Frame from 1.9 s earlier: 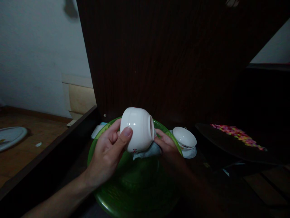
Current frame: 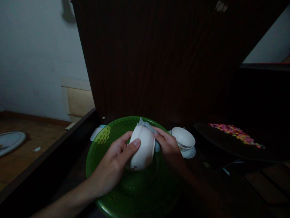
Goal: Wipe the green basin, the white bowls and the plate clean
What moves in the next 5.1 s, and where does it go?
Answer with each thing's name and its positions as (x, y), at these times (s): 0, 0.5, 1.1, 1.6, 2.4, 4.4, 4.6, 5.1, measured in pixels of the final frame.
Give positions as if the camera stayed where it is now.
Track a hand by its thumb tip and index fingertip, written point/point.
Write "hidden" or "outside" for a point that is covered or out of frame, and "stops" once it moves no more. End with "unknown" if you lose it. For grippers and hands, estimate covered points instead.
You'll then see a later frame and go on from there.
white bowl with small red motif: (142, 147) (140, 150) (135, 132) (137, 139) (132, 131) (155, 162) (151, 152) (143, 142)
light blue cleaning cloth: (150, 129) (146, 123) (156, 126) (153, 117) (149, 140) hidden (147, 125) (153, 120)
left hand: (142, 141)/(148, 137) (139, 134)/(143, 133) (125, 121)/(128, 122) (131, 126)/(138, 123) (128, 120)/(132, 119) (135, 187)/(158, 192) (134, 175)/(154, 177) (138, 163)/(146, 164)
right hand: (153, 131)/(146, 126) (157, 135)/(149, 123) (159, 135)/(153, 121) (159, 146)/(153, 125) (159, 143)/(149, 141) unknown

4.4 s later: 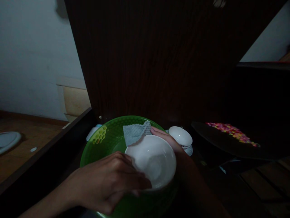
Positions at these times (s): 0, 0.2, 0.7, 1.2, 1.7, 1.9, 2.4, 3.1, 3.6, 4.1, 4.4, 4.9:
white bowl with small red motif: (151, 162) (146, 152) (139, 142) (134, 139) (130, 139) (130, 136) (131, 137) (137, 143) (137, 142) (136, 145) stops
light blue cleaning cloth: hidden (143, 124) (149, 120) (154, 127) (147, 139) (154, 144) (189, 131) (205, 132) (210, 135) (214, 136) (222, 135) (208, 156)
left hand: (130, 188)/(153, 194) (128, 176)/(149, 177) (133, 164)/(141, 165) (131, 161)/(138, 158) (134, 158)/(136, 158) (132, 148)/(134, 149) (130, 147)/(131, 149) (135, 157)/(136, 154) (135, 156)/(136, 153) (133, 148)/(131, 148) (91, 148)/(91, 135) (91, 166)/(81, 150)

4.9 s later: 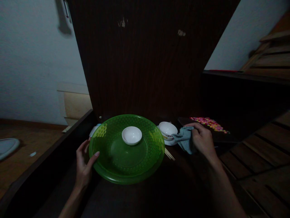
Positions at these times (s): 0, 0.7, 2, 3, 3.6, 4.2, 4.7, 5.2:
light blue cleaning cloth: (184, 139) (183, 146) (178, 136) (149, 143) (142, 136) (151, 118) (142, 117) (133, 133)
white bowl with red patterned band: (168, 130) (168, 130) (164, 119) (123, 120) (119, 114) (120, 118) (130, 126) (135, 131)
left hand: (98, 151)/(89, 141) (98, 152)/(90, 141) (96, 148)/(92, 136) (118, 123)/(119, 121) (115, 119)/(116, 115) (116, 120)/(116, 117) (127, 124)/(129, 121) (133, 130)/(136, 130)
right hand: (192, 129)/(184, 128) (177, 130)/(178, 132) (174, 120)/(175, 120) (146, 128)/(145, 127) (141, 129)/(141, 124) (154, 110)/(153, 110) (142, 117)/(141, 115) (133, 128)/(129, 124)

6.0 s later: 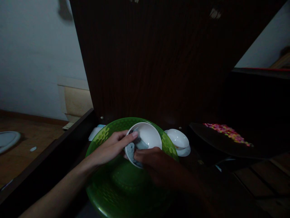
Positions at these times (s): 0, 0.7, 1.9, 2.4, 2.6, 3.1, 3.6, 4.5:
light blue cleaning cloth: (135, 151) (135, 148) (135, 141) (131, 142) (135, 138) (140, 138) (138, 140) (135, 143)
white bowl with red patterned band: (144, 144) (136, 143) (140, 136) (136, 137) (142, 132) (145, 136) (138, 140) (141, 133)
left hand: (139, 134)/(136, 147) (131, 137)/(133, 137) (134, 128)/(132, 140) (127, 121)/(131, 134) (131, 124)/(134, 136) (140, 134)/(142, 138) (131, 128)/(129, 139) (133, 128)/(136, 132)
right hand: (143, 164)/(133, 171) (149, 164)/(131, 157) (132, 158)/(128, 160) (129, 166)/(121, 158) (130, 157)/(120, 145) (138, 144)/(128, 145) unknown

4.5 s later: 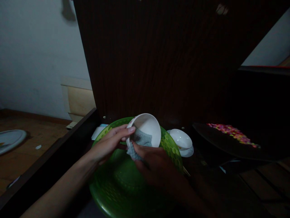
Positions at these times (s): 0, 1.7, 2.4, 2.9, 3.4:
light blue cleaning cloth: (138, 143) (134, 147) (135, 145) (145, 144) (135, 149)
white bowl with red patterned band: (144, 133) (138, 137) (141, 134) (145, 138) (142, 141)
left hand: (136, 128)/(139, 132) (133, 130)/(136, 132) (137, 131)/(139, 132) (144, 137)/(144, 133) (137, 131)/(135, 139)
right hand: (135, 160)/(125, 145) (143, 169)/(124, 158) (134, 164)/(124, 155) (148, 137)/(140, 141) (148, 166)/(134, 172)

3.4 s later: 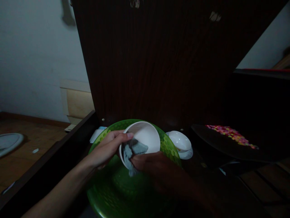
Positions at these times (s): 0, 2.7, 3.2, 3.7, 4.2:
light blue cleaning cloth: (133, 153) (134, 154) (127, 158) (132, 157) (131, 166)
white bowl with red patterned band: (140, 144) (140, 134) (133, 140) (141, 135) (137, 145)
left hand: (136, 134)/(134, 142) (135, 139)/(140, 130) (124, 131)/(131, 134) (134, 135)/(139, 130) (131, 133)/(137, 131)
right hand: (147, 169)/(132, 176) (134, 166)/(121, 160) (144, 174)/(119, 162) (136, 169)/(118, 150) (146, 177)/(120, 164)

